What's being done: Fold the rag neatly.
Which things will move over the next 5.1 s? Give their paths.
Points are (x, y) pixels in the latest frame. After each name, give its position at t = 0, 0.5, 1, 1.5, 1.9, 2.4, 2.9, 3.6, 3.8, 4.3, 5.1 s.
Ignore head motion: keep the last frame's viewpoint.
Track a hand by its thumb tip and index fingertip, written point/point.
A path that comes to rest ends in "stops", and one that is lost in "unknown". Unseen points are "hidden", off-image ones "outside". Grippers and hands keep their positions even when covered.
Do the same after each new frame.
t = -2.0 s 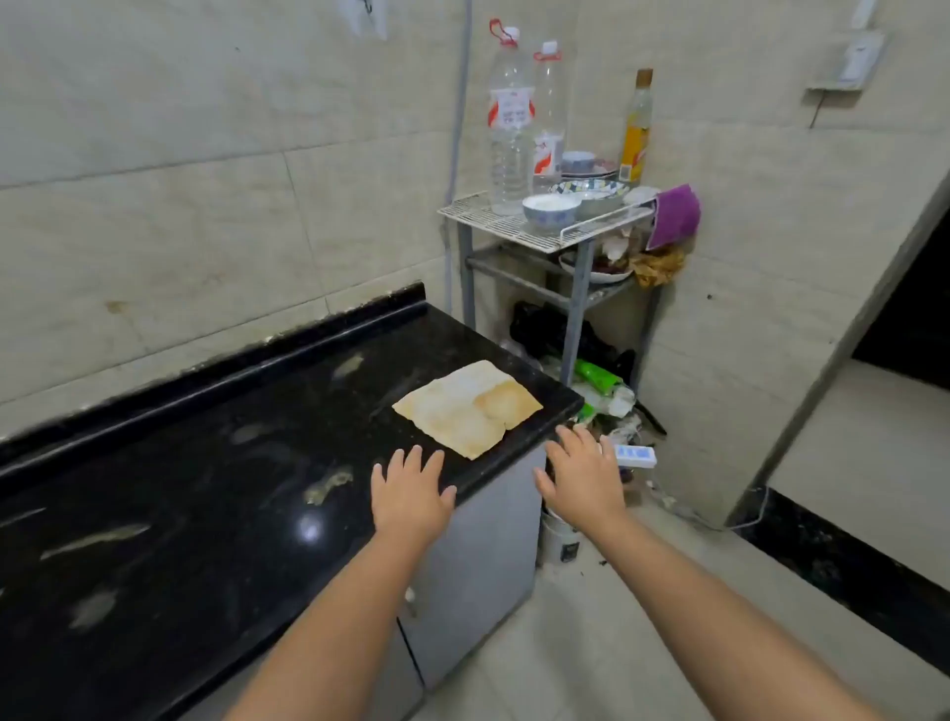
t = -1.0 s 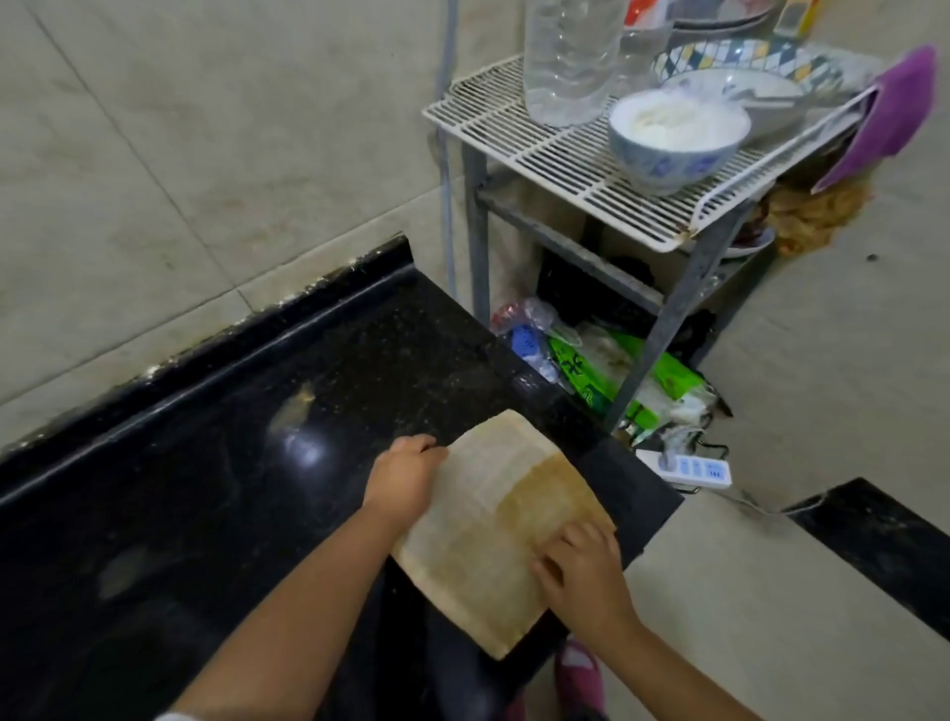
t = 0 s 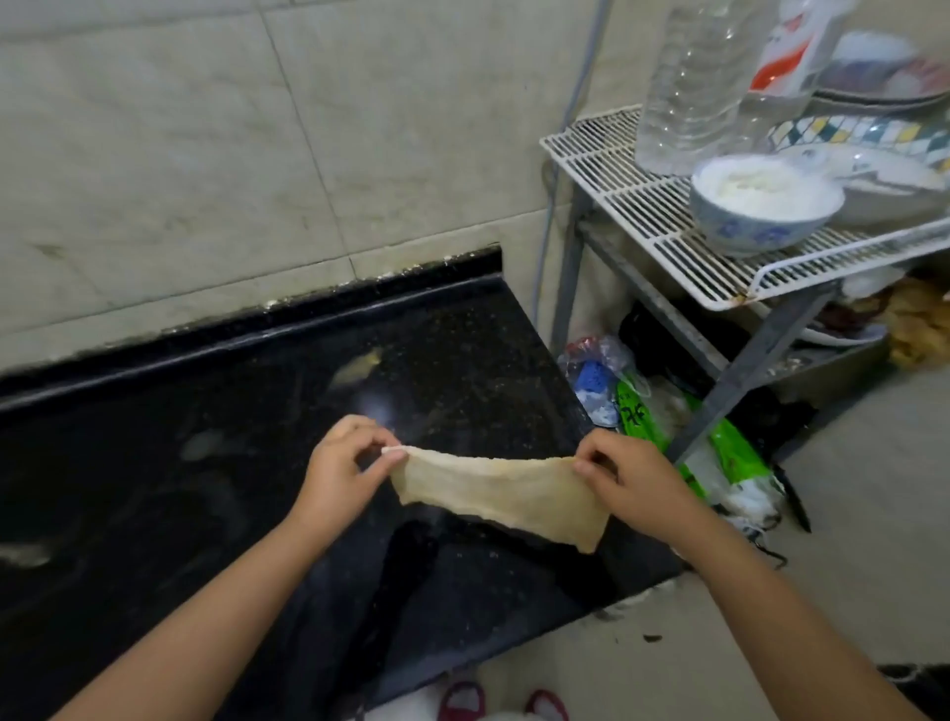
beige stained rag: (502, 495) (478, 496) (523, 509) (494, 510) (510, 508) (511, 511) (520, 509) (506, 471) (511, 483) (518, 529) (582, 540)
left hand: (395, 452)/(408, 448) (402, 454)/(402, 441) (487, 491)/(488, 473) (448, 493)/(437, 492) (458, 488)/(444, 491) (466, 482)/(469, 487) (475, 475)/(466, 473) (467, 470)/(451, 442) (472, 483)/(464, 451) (480, 510)/(461, 470) (546, 547)/(524, 508)
right hand: (570, 461)/(578, 473) (551, 470)/(560, 483) (623, 496)/(617, 499) (510, 474)/(512, 451) (528, 472)/(509, 454) (527, 468)/(515, 463) (535, 463)/(523, 451) (544, 442)/(529, 419) (549, 452)/(536, 434) (537, 498)/(532, 498) (627, 503)/(616, 491)

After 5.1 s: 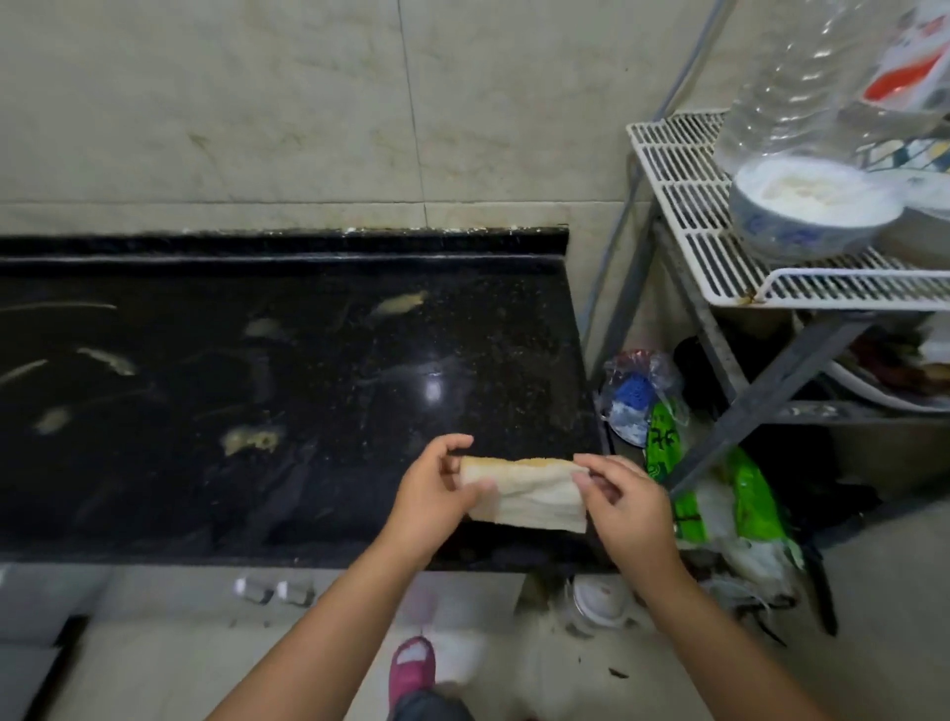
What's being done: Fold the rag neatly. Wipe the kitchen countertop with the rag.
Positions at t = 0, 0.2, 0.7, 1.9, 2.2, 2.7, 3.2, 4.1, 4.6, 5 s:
beige stained rag: (525, 494) (516, 515) (513, 508) (533, 481) (437, 430) (544, 371) (482, 442) (541, 391) (560, 421) (487, 353)
left hand: (484, 480)/(477, 441) (464, 498)/(470, 471) (451, 451)/(426, 421) (372, 482)/(371, 484) (368, 501)/(367, 503) (365, 473)/(368, 492) (367, 469)/(364, 466) (373, 466)/(362, 473) (386, 459)/(366, 469) (433, 396)/(427, 385)
right hand: (576, 472)/(571, 459) (568, 484)/(564, 484) (546, 456)/(549, 427) (507, 478)/(530, 459) (413, 425)/(431, 403) (533, 372)/(544, 349) (460, 457)/(459, 459) (512, 398)/(513, 373) (531, 426)/(527, 424) (461, 368)/(451, 353)

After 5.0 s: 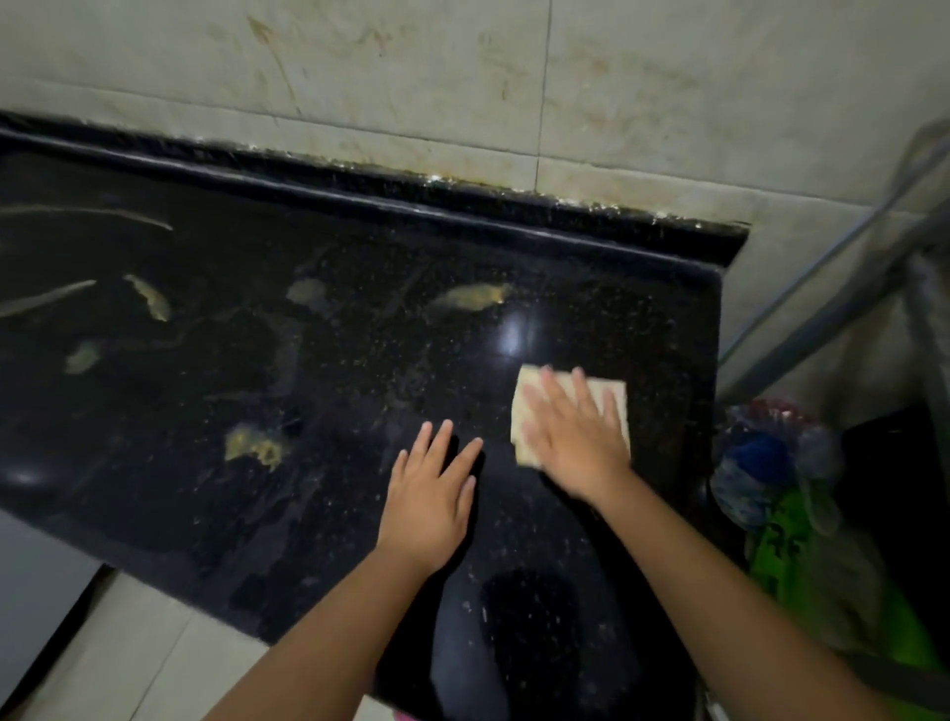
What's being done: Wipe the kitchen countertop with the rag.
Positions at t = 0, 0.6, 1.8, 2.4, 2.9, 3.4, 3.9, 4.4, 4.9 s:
beige stained rag: (570, 419) (589, 287) (630, 321) (653, 416) (563, 436) (601, 440) (289, 558) (344, 435) (404, 534)
left hand: (475, 472)/(476, 434) (474, 475)/(475, 453) (475, 474)/(471, 466) (481, 471)/(469, 460) (479, 475)/(469, 459) (471, 495)/(474, 467) (145, 594)/(176, 588) (110, 528)/(136, 499) (108, 530)/(136, 501)
right hand: (528, 422)/(522, 389) (551, 278)/(563, 256) (592, 317)/(599, 292) (612, 404)/(615, 372) (520, 435)/(514, 399) (561, 430)/(569, 390) (227, 563)/(252, 537) (303, 419)/(333, 384) (366, 510)/(401, 475)

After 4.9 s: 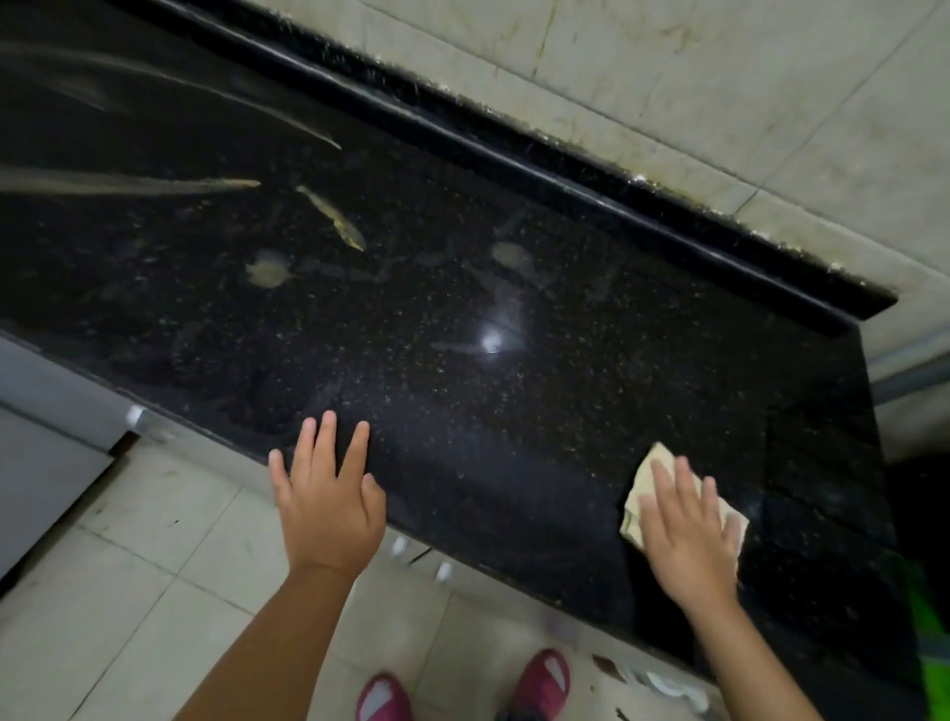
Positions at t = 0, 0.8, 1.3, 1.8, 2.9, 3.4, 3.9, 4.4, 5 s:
beige stained rag: (681, 513) (721, 535) (525, 533) (653, 380) (532, 315) (588, 245) (654, 349) (521, 262) (683, 287)
left hand: (366, 473)/(356, 445) (374, 474)/(355, 445) (375, 475)/(354, 446) (380, 471)/(357, 445) (472, 342)/(441, 308) (469, 340)/(440, 309) (463, 345)/(437, 313) (478, 344)/(441, 319) (475, 294)/(452, 268)
right hand: (644, 486)/(649, 456) (689, 507)/(704, 474) (494, 513)/(480, 505) (623, 358)/(637, 335) (500, 310)/(487, 281) (553, 234)/(561, 217) (628, 348)/(609, 327) (491, 255)/(486, 229) (652, 267)/(664, 255)

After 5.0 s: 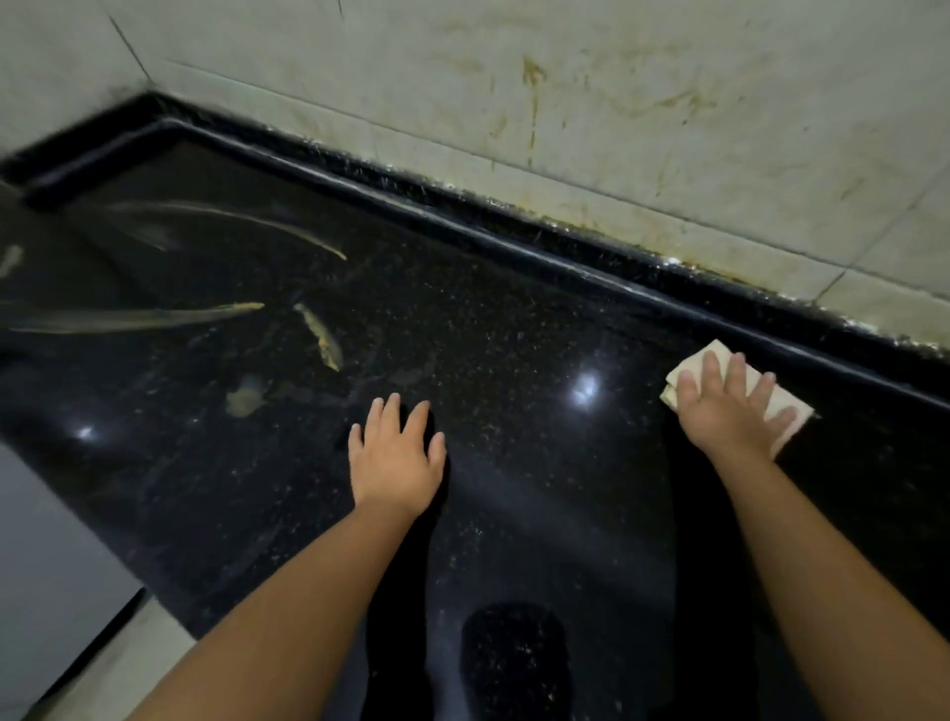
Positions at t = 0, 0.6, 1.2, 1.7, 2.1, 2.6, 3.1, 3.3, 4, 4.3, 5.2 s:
beige stained rag: (735, 401) (503, 310) (615, 346) (765, 480) (540, 494) (506, 498) (384, 675) (409, 585) (448, 442) (299, 413) (288, 370)
left hand: (435, 426)/(420, 391) (439, 429)/(425, 394) (442, 432)/(426, 399) (436, 427)/(427, 390) (436, 427)/(427, 387) (243, 533)/(261, 513) (147, 471)/(160, 438) (138, 483)/(163, 458) (142, 485)/(168, 463) (146, 481)/(170, 459) (146, 479)/(167, 454)
right hand: (686, 375)/(710, 354) (463, 305)/(468, 281) (570, 341)/(578, 314) (711, 459)/(703, 432) (490, 489)/(494, 470) (458, 475)/(487, 435) (332, 636)/(380, 612) (372, 545)/(419, 503) (410, 418)/(446, 389) (250, 405)/(282, 372) (242, 372)/(258, 341)

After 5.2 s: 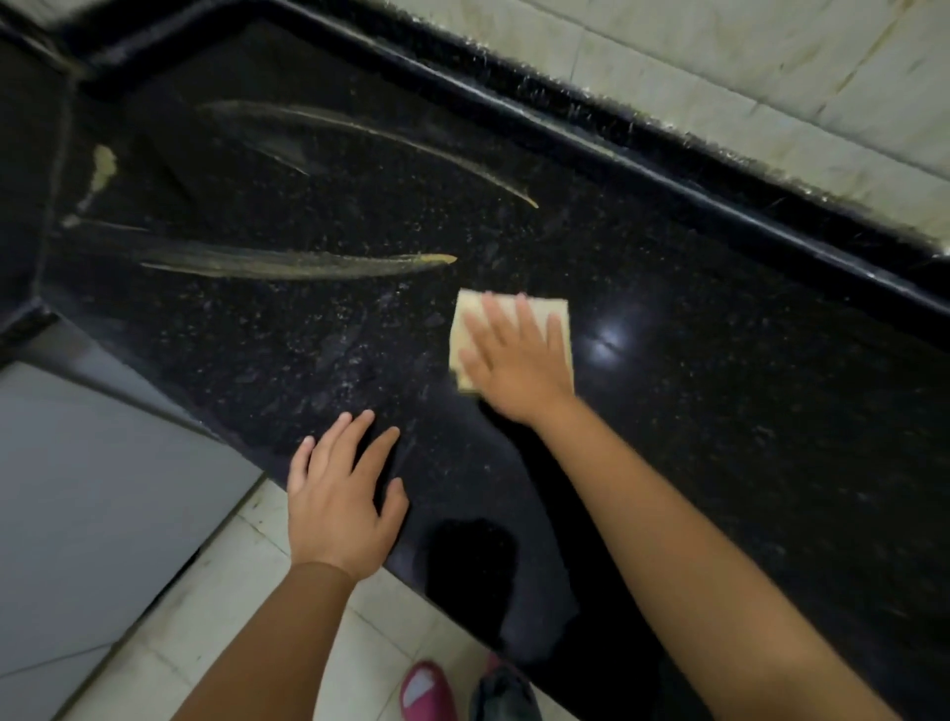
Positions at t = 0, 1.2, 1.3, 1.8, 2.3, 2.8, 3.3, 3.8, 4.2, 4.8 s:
beige stained rag: (511, 345) (722, 408) (690, 357) (661, 607) (400, 516) (480, 513) (298, 391) (488, 349) (375, 455) (552, 331)
left hand: (392, 472)/(384, 436) (395, 475)/(382, 443) (397, 474)/(383, 444) (403, 475)/(382, 440) (235, 441)/(237, 408) (202, 358)/(224, 345) (198, 367)/(232, 337) (204, 365)/(236, 341) (201, 370)/(234, 351) (383, 356)/(385, 354)
right hand: (464, 345)/(464, 305) (672, 393)/(667, 363) (647, 347)/(654, 313) (617, 628)/(591, 573) (339, 512)/(352, 495) (434, 471)/(478, 438) (237, 372)/(274, 368) (444, 326)/(477, 296) (330, 441)/(349, 434) (503, 305)/(524, 281)

